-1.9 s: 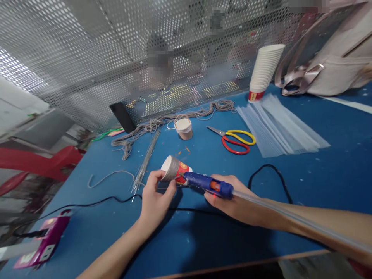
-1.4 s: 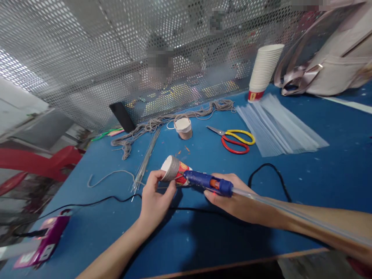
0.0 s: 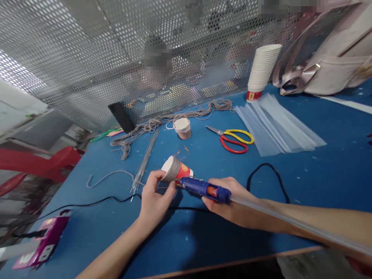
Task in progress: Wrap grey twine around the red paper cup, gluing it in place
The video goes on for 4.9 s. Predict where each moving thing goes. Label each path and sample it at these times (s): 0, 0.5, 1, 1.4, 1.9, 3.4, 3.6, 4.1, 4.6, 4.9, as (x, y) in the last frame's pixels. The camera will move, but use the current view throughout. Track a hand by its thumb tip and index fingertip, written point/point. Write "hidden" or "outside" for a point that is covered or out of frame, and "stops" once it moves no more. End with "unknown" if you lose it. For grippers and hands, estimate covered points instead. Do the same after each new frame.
red paper cup wrapped with twine: (177, 170) (177, 173) (177, 174) (177, 174) (176, 172) (170, 169) (168, 168) (171, 170) (173, 174) (174, 175)
blue hot glue gun: (205, 189) (210, 178) (212, 176) (213, 177) (209, 188) (229, 165) stops
grey twine strand: (120, 171) (120, 171) (120, 171) (120, 171) (120, 171) (120, 171) (120, 171) (123, 180) stops
left hand: (172, 181)/(169, 179) (170, 182)/(168, 179) (169, 183)/(165, 181) (170, 183)/(165, 182) (170, 183)/(167, 181) (164, 180)/(160, 174) (164, 180)/(161, 176) (167, 182)/(165, 177) (170, 182)/(168, 179) (170, 183)/(168, 178)
right hand: (207, 199)/(216, 202) (208, 188)/(215, 192) (210, 186)/(217, 189) (210, 190)/(218, 194) (209, 196)/(218, 201) (197, 173)/(192, 172) (182, 177)/(183, 179) (184, 183)/(183, 184) (180, 177)/(177, 180) (182, 177)/(181, 178)

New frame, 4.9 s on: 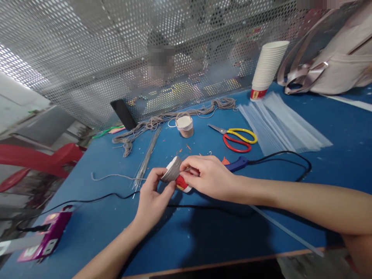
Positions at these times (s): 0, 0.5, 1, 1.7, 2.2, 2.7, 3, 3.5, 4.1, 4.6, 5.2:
red paper cup wrapped with twine: (176, 173) (177, 174) (178, 174) (177, 174) (178, 175) (178, 178) (178, 179) (180, 185) (177, 180) stops
left hand: (172, 181)/(170, 176) (172, 181)/(170, 177) (172, 182)/(170, 177) (171, 182)/(168, 177) (171, 182)/(168, 179) (170, 183)/(166, 179) (166, 185)/(164, 181) (167, 186)/(174, 176) (170, 180)/(171, 173) (170, 184)/(176, 174) (169, 180)/(169, 174)
right hand: (184, 175)/(183, 176) (186, 172)/(185, 174) (187, 171)/(185, 173) (187, 170)/(186, 172) (187, 170)/(186, 172) (185, 169)/(186, 169) (187, 167)/(176, 162) (185, 171)/(176, 172) (184, 178)/(183, 180) (184, 177)/(186, 179) (187, 179)/(185, 181)

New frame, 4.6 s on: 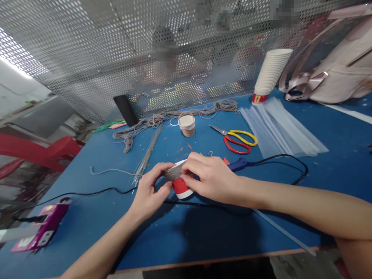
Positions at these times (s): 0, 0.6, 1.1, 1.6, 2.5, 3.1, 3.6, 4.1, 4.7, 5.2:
red paper cup wrapped with twine: (179, 179) (177, 179) (178, 179) (171, 170) (170, 167) (176, 169) stops
blue hot glue gun: (232, 166) (232, 166) (232, 166) (232, 166) (229, 160) (213, 184) (210, 190) (210, 193) (213, 189) (214, 189)
left hand: (170, 181)/(176, 171) (170, 177)/(170, 171) (171, 178)/(173, 171) (164, 169)/(160, 167) (161, 169)/(157, 166) (171, 177)/(168, 176) stops
right hand: (185, 174)/(186, 177) (188, 176)/(185, 178) (187, 172)/(188, 177) (194, 258)/(184, 249) (225, 176)/(219, 166) (211, 198)/(222, 200) (208, 201)/(219, 205) (209, 202)/(221, 208) (209, 199)/(222, 204) (210, 199)/(222, 204)

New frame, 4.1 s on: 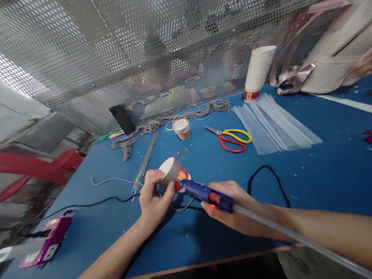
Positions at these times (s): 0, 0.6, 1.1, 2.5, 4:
blue hot glue gun: (207, 195) (210, 190) (211, 190) (209, 196) (213, 188)
right hand: (206, 204)/(219, 208) (207, 201)/(219, 205) (207, 200)/(220, 205) (207, 205)/(221, 208) (209, 198)/(224, 202)

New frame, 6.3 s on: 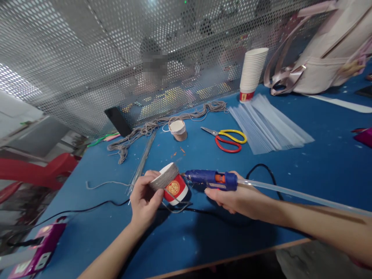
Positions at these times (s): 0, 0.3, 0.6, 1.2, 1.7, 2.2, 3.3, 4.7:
blue hot glue gun: (210, 180) (210, 186) (207, 193) (207, 196) (211, 183) (213, 185) (213, 179) hidden
left hand: (162, 189)/(158, 185) (165, 187)/(161, 185) (169, 187)/(165, 185) (170, 186)/(166, 185) (165, 187)/(161, 184) (162, 187)/(159, 182) stops
right hand: (206, 191)/(217, 194) (208, 197)/(213, 195) (206, 204)/(220, 208) (206, 207)/(219, 210) (209, 194)/(218, 197) (211, 196)/(215, 196) (208, 190)/(212, 192) unknown

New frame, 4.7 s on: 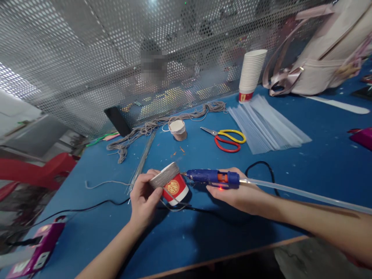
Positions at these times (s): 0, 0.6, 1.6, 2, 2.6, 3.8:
red paper cup wrapped with twine: (171, 184) (163, 173) (163, 177) (171, 183) (172, 187) (171, 190)
blue hot glue gun: hidden (209, 182) (225, 175) stops
left hand: (161, 189)/(157, 183) (158, 181)/(152, 179) (160, 181)/(156, 182) (164, 182)/(162, 182) (163, 186)/(163, 183) (168, 185)/(160, 190)

